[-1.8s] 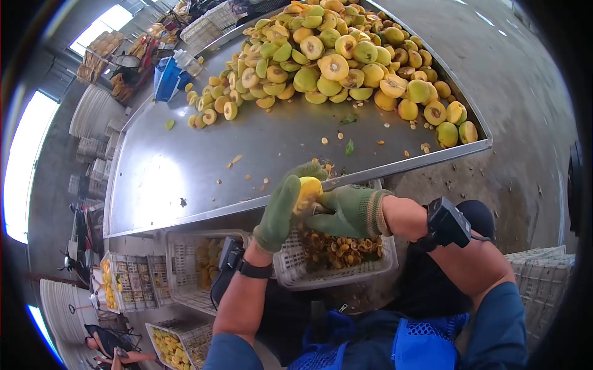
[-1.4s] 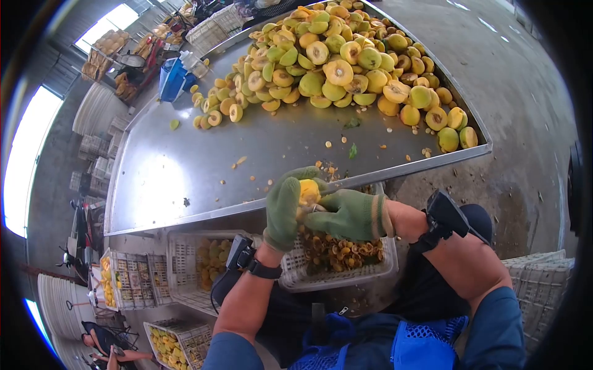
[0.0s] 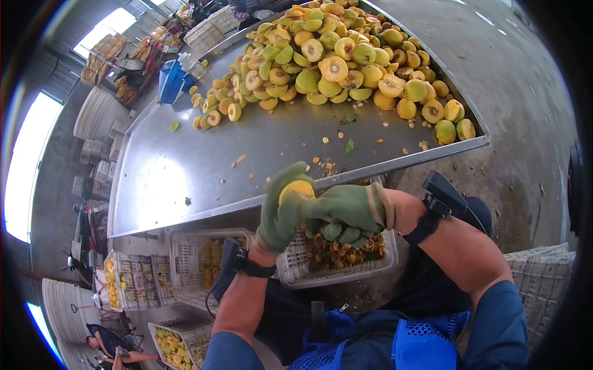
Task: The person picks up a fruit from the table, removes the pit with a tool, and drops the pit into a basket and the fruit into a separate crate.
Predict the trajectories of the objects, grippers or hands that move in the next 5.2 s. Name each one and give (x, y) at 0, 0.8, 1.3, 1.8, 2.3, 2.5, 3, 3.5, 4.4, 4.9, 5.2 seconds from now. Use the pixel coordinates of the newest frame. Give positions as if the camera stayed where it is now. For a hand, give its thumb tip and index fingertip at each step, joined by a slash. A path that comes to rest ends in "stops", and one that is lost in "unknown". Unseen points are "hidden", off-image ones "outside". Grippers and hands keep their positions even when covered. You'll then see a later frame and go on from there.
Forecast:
metal pitting tool: hidden hidden hidden (327, 213) (343, 232) hidden hidden hidden hidden hidden hidden
yellow peach half: (296, 194) (294, 200) (298, 200) (285, 215) (317, 233) (317, 236) (312, 270) (308, 276) (321, 278) (243, 257) (281, 270)
peach pit with yellow flesh: hidden hidden hidden (317, 210) (334, 225) hidden hidden hidden hidden hidden hidden
left hand: (294, 194)/(296, 166) (292, 203)/(283, 171) (287, 197)/(289, 170) (257, 196)/(286, 183) (332, 234)/(328, 216) (329, 235)/(326, 220) (329, 256)/(328, 249) (311, 257)/(318, 257) (326, 266)/(327, 259) (235, 241)/(240, 229) (281, 252)/(285, 245)
right hand: (300, 213)/(314, 235) (305, 213)/(313, 243) (306, 219)/(312, 243) (323, 229)/(330, 227) (340, 242)/(346, 230) (343, 244)/(348, 233) (342, 263)/(337, 244) (323, 263)/(309, 246) (331, 263)/(319, 241) (338, 244)/(337, 227) (324, 258)/(324, 238)

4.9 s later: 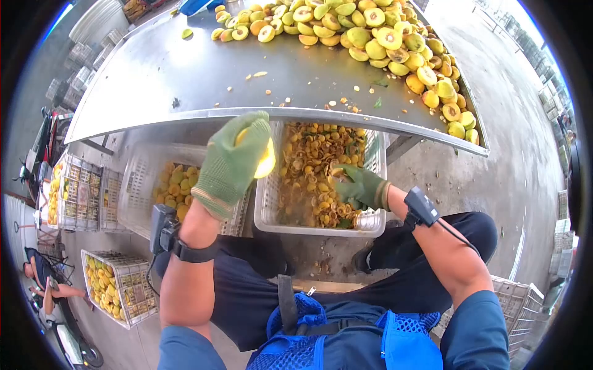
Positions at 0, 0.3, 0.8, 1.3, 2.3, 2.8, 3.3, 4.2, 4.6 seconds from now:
metal pitting tool: hidden hidden (333, 177) (328, 175) (320, 173) (314, 179) hidden hidden (379, 164)
yellow peach half: (260, 155) (287, 192) (292, 186) (160, 179) hidden hidden hidden hidden hidden
left hand: (266, 127)/(267, 121) (300, 167)/(297, 165) (282, 146)/(311, 168) (159, 162)/(158, 148) (301, 168)/(305, 143) (305, 160)/(314, 172) (293, 150)/(300, 146) (288, 165)/(293, 153) (280, 158)/(282, 155)
right hand: (337, 190)/(337, 175) (330, 195)/(328, 178) (328, 184)/(328, 179) (343, 198)/(344, 190) (314, 180)/(321, 184) (310, 187)/(317, 190) (329, 170)/(336, 183) (332, 184)/(331, 181) (380, 172)/(388, 177)

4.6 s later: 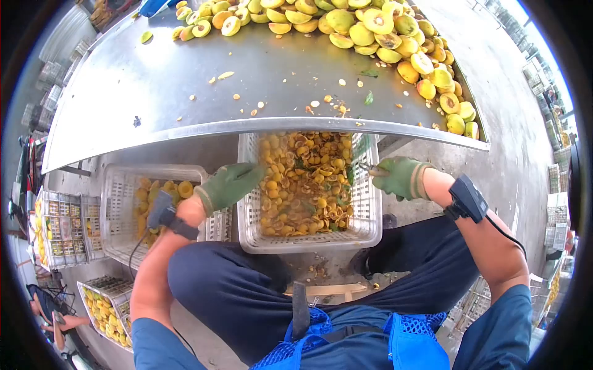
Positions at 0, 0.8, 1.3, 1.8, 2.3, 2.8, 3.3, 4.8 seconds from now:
metal pitting tool: (374, 171) (357, 171) (341, 172) (392, 124) (350, 87) (345, 121) (338, 131) hidden
orange-yellow peach half: (280, 28) (280, 28) (280, 28) (296, 37) (317, 97) (316, 114) (330, 118) (328, 136)
left hand: (259, 177)/(261, 171) (270, 168)/(260, 160) (273, 44)/(258, 40) (309, 42)/(292, 20) (308, 73)/(317, 63) (291, 67)/(333, 84) (330, 90)/(345, 94) (332, 119)/(338, 118)
right hand: (376, 182)/(385, 184) (330, 183)/(344, 180) (354, 186)/(345, 174) (387, 135)/(381, 137) (338, 95)/(332, 106) (349, 134)/(354, 126) (357, 138)/(351, 128) (351, 157)/(345, 149)

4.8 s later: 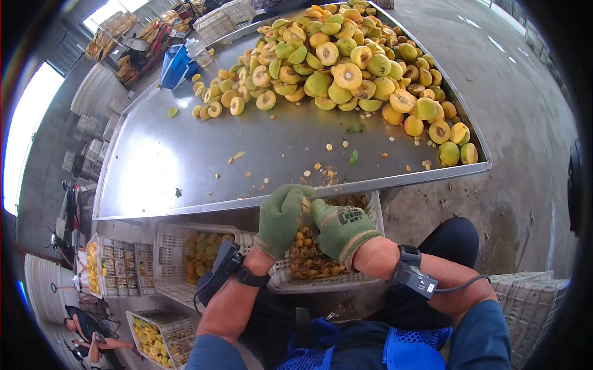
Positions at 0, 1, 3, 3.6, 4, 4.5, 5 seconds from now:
metal pitting tool: hidden hidden (333, 251) (362, 243) (346, 176) (328, 174) (306, 197)
yellow-green peach half: (266, 101) (266, 101) (266, 101) (275, 118) (285, 135) (306, 180) (292, 189)
left hand: (300, 197)/(309, 194) (298, 202)/(308, 195) (205, 230)/(209, 225) (270, 93)/(262, 100) (285, 132)/(289, 130) (292, 173)/(309, 166) (268, 173)/(293, 163)
right hand: (322, 222)/(320, 215) (311, 240)/(311, 228) (330, 264)/(342, 257) (361, 253)/(373, 246) (338, 192)/(347, 194) (317, 185)/(325, 181) (306, 210)/(315, 200)

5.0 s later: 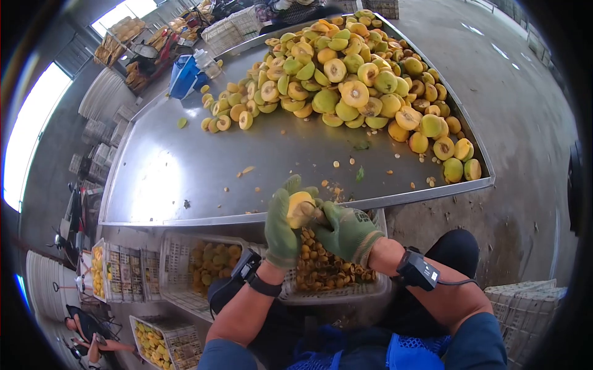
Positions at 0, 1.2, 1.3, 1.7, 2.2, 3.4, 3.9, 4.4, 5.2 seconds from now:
metal pitting tool: (313, 215) (321, 222) (322, 224) (325, 228) (327, 233) (312, 271) (321, 252) (330, 233) (312, 222)
yellow-green peach half: (300, 208) (306, 210) (306, 211) (319, 216) (320, 219) (253, 223) hidden hidden hidden
yellow-green peach half: (246, 120) (246, 120) (246, 120) (246, 120) (246, 120) (246, 120) (246, 120) (265, 143) (303, 211)
left hand: (278, 192)/(301, 182) (297, 208)/(301, 193) (299, 211)/(301, 194) (310, 209)/(319, 200) (319, 212)/(328, 204) (228, 210)/(264, 205) (223, 145)/(219, 146) (265, 136)/(269, 140) (295, 199)/(306, 195)
right hand: (313, 227)/(321, 218) (316, 238)/(317, 248) (317, 241)/(317, 249) (322, 241)/(321, 232) (321, 249)/(320, 254) (311, 285)/(327, 298) (342, 302)/(343, 288) (326, 250)/(331, 245) (310, 234)/(313, 229)

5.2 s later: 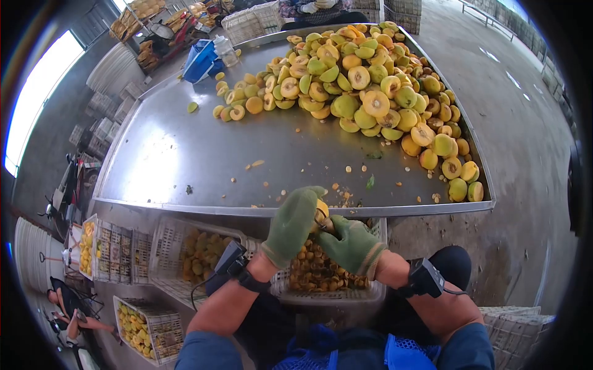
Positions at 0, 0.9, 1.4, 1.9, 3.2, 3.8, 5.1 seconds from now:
metal pitting tool: (324, 223) hidden hidden hidden (302, 276) hidden (347, 292)
yellow-green peach half: (320, 211) hidden hidden hidden (258, 250) (178, 273) hidden
left hand: (313, 199)/(321, 196) (327, 234)/(322, 226) (312, 234)/(309, 225) (298, 228)/(296, 214) (254, 222)/(292, 221) (188, 268)/(192, 262) (253, 281)/(252, 274)
right hand: (322, 235)/(324, 230) (343, 236)/(343, 230) (348, 226)/(354, 230) (319, 246)/(319, 254) (310, 277)/(312, 302) (356, 307)/(356, 315) (346, 299)/(347, 309)

